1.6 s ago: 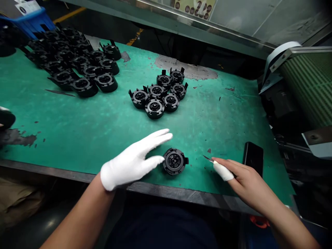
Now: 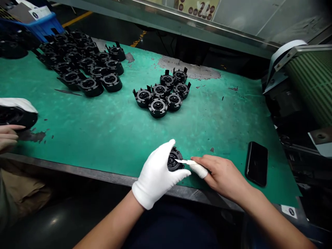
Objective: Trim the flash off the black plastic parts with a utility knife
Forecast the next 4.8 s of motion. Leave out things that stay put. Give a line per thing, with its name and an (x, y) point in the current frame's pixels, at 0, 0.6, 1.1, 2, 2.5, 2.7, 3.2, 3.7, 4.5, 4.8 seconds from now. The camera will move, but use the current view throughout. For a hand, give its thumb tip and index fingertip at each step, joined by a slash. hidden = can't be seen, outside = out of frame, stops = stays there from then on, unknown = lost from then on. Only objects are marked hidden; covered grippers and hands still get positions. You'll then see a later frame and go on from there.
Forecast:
round black plastic part: (174, 160) (174, 160) (177, 166) (192, 180) (198, 189) (187, 165) (177, 165) (181, 165) (175, 161) (174, 161)
utility knife: (189, 163) (189, 165) (206, 159) (215, 170) (215, 174) (211, 169) (206, 174) (204, 170) (198, 166) (201, 167)
left hand: (189, 172)/(175, 143) (188, 170)/(176, 143) (193, 186)/(177, 146) (215, 215)/(203, 152) (218, 221)/(214, 166) (201, 186)/(195, 149) (173, 186)/(172, 147) (184, 188)/(177, 147) (175, 176)/(173, 146) (176, 180)/(173, 146)
right hand: (199, 168)/(190, 162) (200, 171)/(191, 164) (205, 168)/(196, 165) (204, 179)/(203, 177) (204, 182)/(202, 180) (203, 173)/(200, 173) (195, 182)/(195, 176) (194, 176)/(194, 172) (191, 175)/(189, 169) unknown

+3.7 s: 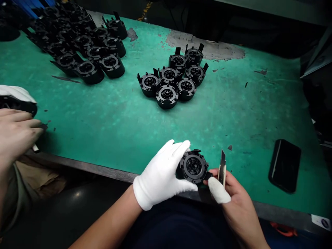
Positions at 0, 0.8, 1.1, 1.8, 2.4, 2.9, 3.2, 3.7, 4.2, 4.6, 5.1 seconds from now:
round black plastic part: (195, 167) (187, 161) (186, 161) (187, 162) (192, 167) (186, 162) (189, 163) (189, 163) (190, 164) (190, 165) (187, 175)
utility knife: (223, 172) (214, 167) (217, 167) (224, 167) (225, 167) (212, 168) (204, 169) (204, 169) (204, 168) (213, 170) (201, 176)
left hand: (198, 192)/(190, 144) (187, 176)/(185, 143) (188, 182)/(186, 144) (191, 179)/(191, 143) (194, 178)/(193, 147) (186, 175)/(189, 143) (201, 180)/(191, 140) (205, 176)/(194, 143) (206, 177)/(193, 144) (204, 181)/(197, 146) (200, 197)/(186, 146)
right hand: (210, 180)/(208, 173) (206, 177)/(202, 168) unknown

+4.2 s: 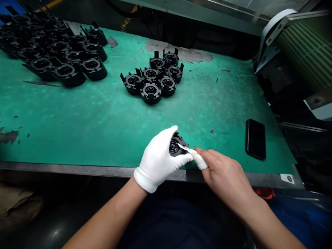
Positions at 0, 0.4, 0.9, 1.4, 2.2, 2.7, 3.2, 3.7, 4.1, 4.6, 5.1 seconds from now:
round black plastic part: (176, 146) (177, 147) (175, 155) stops
utility knife: (191, 151) (197, 149) (188, 158) (187, 157) (190, 151) (190, 159) (187, 164) (189, 159) (190, 165) (193, 150) (193, 154)
left hand: (192, 155)/(177, 128) (191, 159)/(180, 130) (189, 173)/(171, 130) (185, 165)/(172, 134) (189, 166)/(171, 134) (187, 165)/(172, 135) (188, 166)/(172, 134) (187, 166)/(173, 134) stops
right hand: (205, 161)/(194, 149) (205, 159)/(195, 149) (199, 163)/(189, 157) (197, 162)/(187, 156) (202, 159)/(192, 150) (197, 167)/(192, 170) (197, 174)/(191, 178) (201, 169)/(196, 173) (202, 172)/(197, 178) (204, 153)/(193, 150) (205, 159)/(197, 159)

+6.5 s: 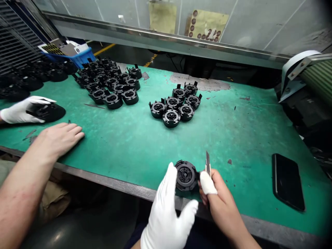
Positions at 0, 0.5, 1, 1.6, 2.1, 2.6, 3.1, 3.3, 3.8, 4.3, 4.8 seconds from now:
round black plastic part: (185, 175) (190, 174) (192, 173) (190, 173) (187, 172) (187, 172) (186, 173) (186, 177) stops
utility knife: hidden (206, 170) (209, 180) (206, 184) (203, 161) (206, 176) (206, 189) (206, 180) (201, 178) (207, 173) (206, 186)
left hand: (188, 200)/(174, 170) (203, 189)/(182, 158) (208, 189)/(186, 159) (207, 190)/(186, 160) (197, 218)/(180, 182) (198, 190)/(183, 155) (198, 187)/(183, 160) (197, 189)/(181, 163) (197, 186)/(185, 162) (202, 187)/(186, 163) (202, 189)/(187, 168)

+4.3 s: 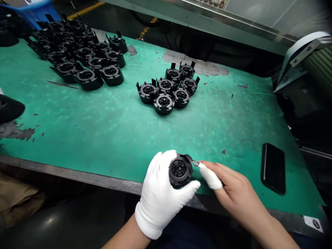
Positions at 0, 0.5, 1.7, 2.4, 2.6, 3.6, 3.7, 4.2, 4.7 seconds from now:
round black plastic part: (181, 170) (179, 171) (174, 170) (169, 162) (170, 162) (172, 168) (173, 168) (173, 167) (161, 158)
utility knife: (201, 165) (199, 179) (206, 173) (189, 167) (191, 170) (189, 187) (185, 186) (186, 185) (206, 182)
left hand: (195, 181)/(179, 156) (195, 183)/(180, 162) (182, 184)/(177, 155) (171, 175)/(170, 141) (172, 175)/(170, 142) (183, 186)/(168, 151) (184, 185)/(168, 151) (186, 186)/(169, 151) (157, 163)/(156, 138)
right hand: (208, 174)/(198, 164) (214, 190)/(199, 179) (217, 182)/(204, 174) (202, 174)/(190, 165) (202, 176)/(190, 168) (210, 210)/(189, 184) (209, 212)/(188, 186) (206, 206)/(186, 183) (224, 193)/(201, 182)

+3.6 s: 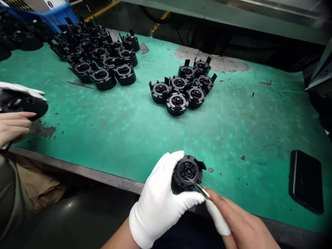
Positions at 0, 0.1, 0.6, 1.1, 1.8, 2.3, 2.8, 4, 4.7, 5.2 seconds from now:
round black plastic part: (187, 173) (188, 173) (188, 172) (178, 164) (181, 165) (181, 166) (181, 166) (184, 167) (186, 165) (178, 167)
utility knife: (204, 193) (199, 192) (201, 191) (226, 191) (203, 167) (203, 167) (199, 165) (202, 161) (199, 159) (202, 178)
left hand: (200, 195)/(183, 154) (201, 193)/(182, 154) (203, 195)/(184, 155) (172, 168)/(173, 141) (186, 173)/(178, 143) (185, 172)/(179, 143) (186, 172)/(178, 144) (191, 173)/(179, 145) (194, 169)/(181, 148) (189, 183)/(175, 142)
right hand: (228, 222)/(204, 190) (227, 223)/(203, 193) (224, 217)/(201, 189) (248, 206)/(220, 191) (222, 173)/(202, 162) (221, 174)/(203, 162) (217, 174)/(201, 162) (213, 170)/(203, 158) (213, 170)/(201, 156) (216, 193)/(199, 175)

